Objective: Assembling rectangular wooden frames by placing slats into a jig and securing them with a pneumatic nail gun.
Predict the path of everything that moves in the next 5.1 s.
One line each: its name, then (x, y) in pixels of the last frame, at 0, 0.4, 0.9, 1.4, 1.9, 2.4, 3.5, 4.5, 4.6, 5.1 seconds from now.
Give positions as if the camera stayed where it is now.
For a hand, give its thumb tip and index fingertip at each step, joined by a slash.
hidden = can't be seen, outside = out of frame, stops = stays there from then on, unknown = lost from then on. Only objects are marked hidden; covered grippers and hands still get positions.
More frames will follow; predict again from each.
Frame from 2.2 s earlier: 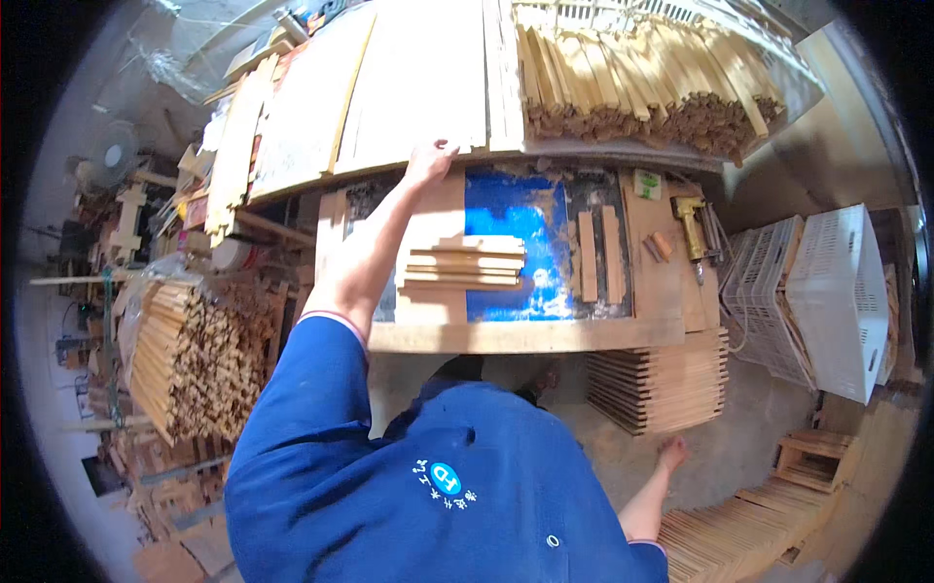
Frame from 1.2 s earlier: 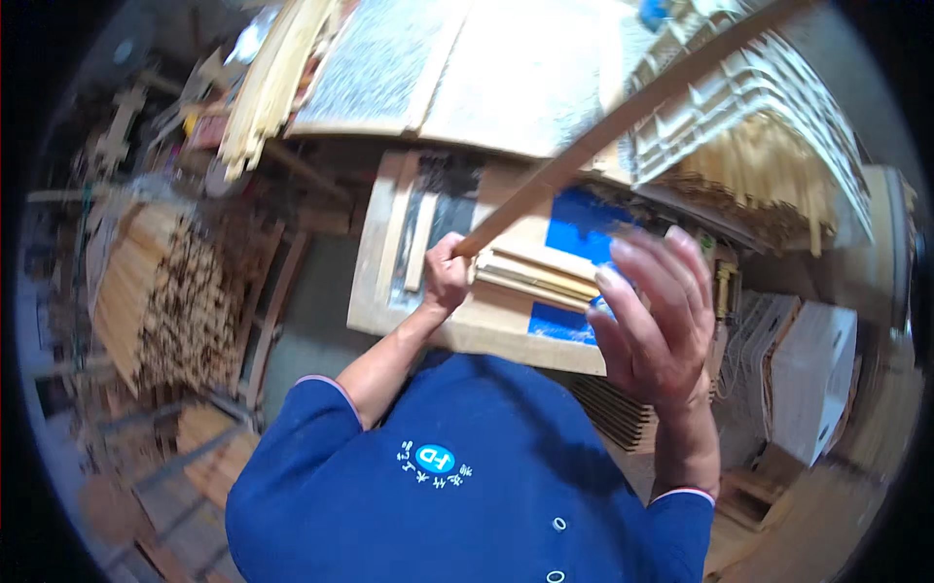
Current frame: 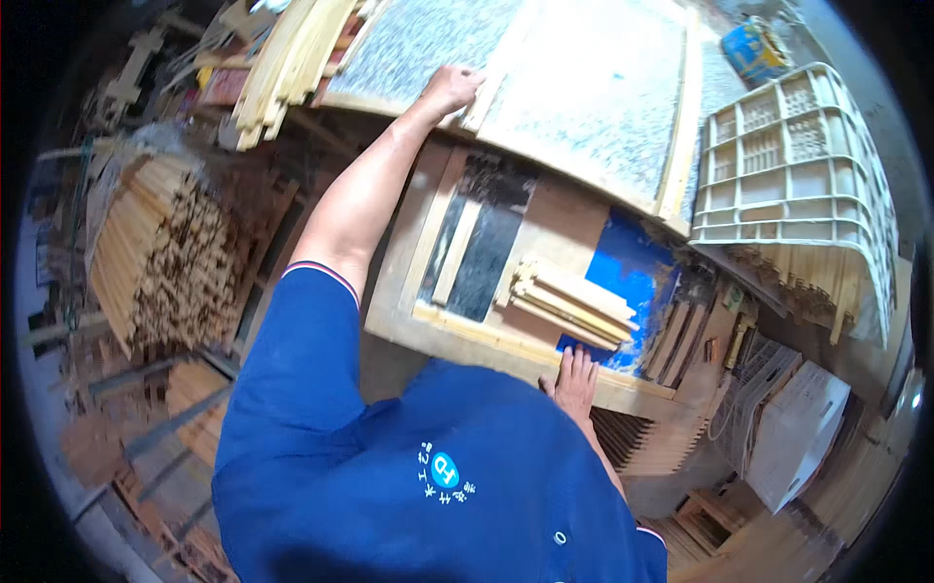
long brownish wooden slat: (504, 58) (479, 23) (640, 325) (601, 241) (597, 226) stops
short wooden slat: hidden hidden hidden hidden hidden (688, 305) (685, 338) (681, 335) (676, 330) (679, 341)
short wooden slat: hidden hidden hidden hidden hidden (569, 317) (474, 264) (448, 231) (439, 238) (441, 249)
left hand: (479, 80)/(467, 78) (467, 68)/(459, 75) (515, 283)/(506, 278) (555, 322)/(562, 306) (548, 322)/(554, 304) (545, 309)/(548, 301) (454, 297)/(446, 285) (444, 253)/(436, 242) (438, 255)/(429, 243) (520, 341)/(518, 335)
right hand: (542, 379)/(570, 349) (591, 373)/(614, 353) (659, 381)/(685, 340) (618, 263)/(625, 239) (584, 277)/(586, 260) (666, 315)/(678, 292) (676, 320)/(675, 317) (680, 318)/(682, 312) (671, 314)/(675, 312) (680, 328)/(682, 323)

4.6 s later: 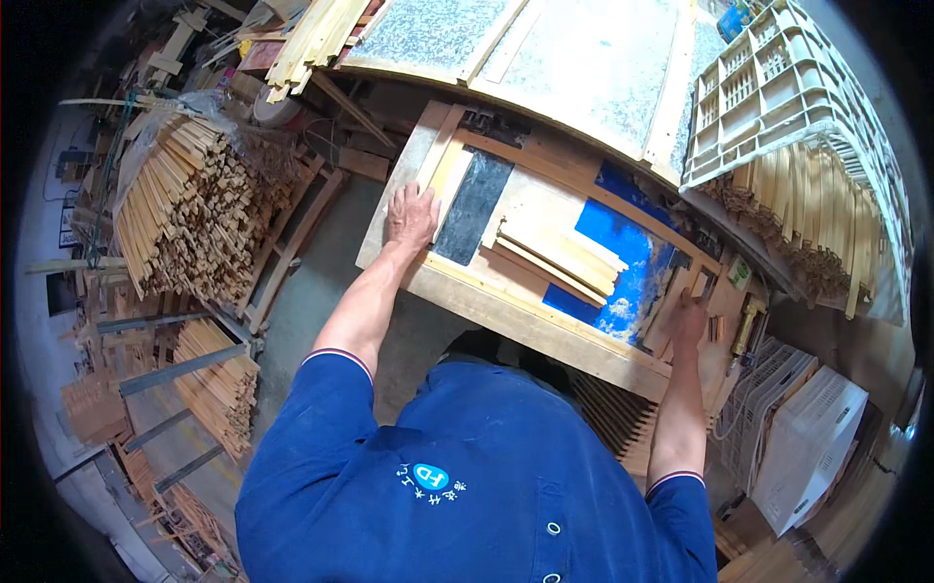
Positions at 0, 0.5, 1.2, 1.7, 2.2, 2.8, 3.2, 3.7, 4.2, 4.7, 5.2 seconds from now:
yellow pneumatic nail gun: (749, 325) (749, 325) (763, 327) (728, 286) (726, 290) (672, 392) (672, 387) (650, 322) (492, 130) (493, 127) (439, 247)
left hand: (439, 203)/(431, 192) (511, 294)/(509, 287) (557, 321)/(560, 311) (558, 319)/(560, 308) (560, 321)/(561, 310) (559, 317)/(561, 307) (560, 317)/(560, 308) (538, 312)/(537, 299) (511, 294)/(503, 291) stops
right hand: (679, 295)/(683, 295) (687, 307)/(690, 303) (755, 330)/(761, 323) (717, 286)/(723, 297) (718, 294)/(724, 304) (676, 404)/(674, 384) (675, 398)/(676, 382) (658, 340)/(655, 330) (497, 137)/(513, 142) (508, 141)/(519, 137) (466, 247)/(455, 240)

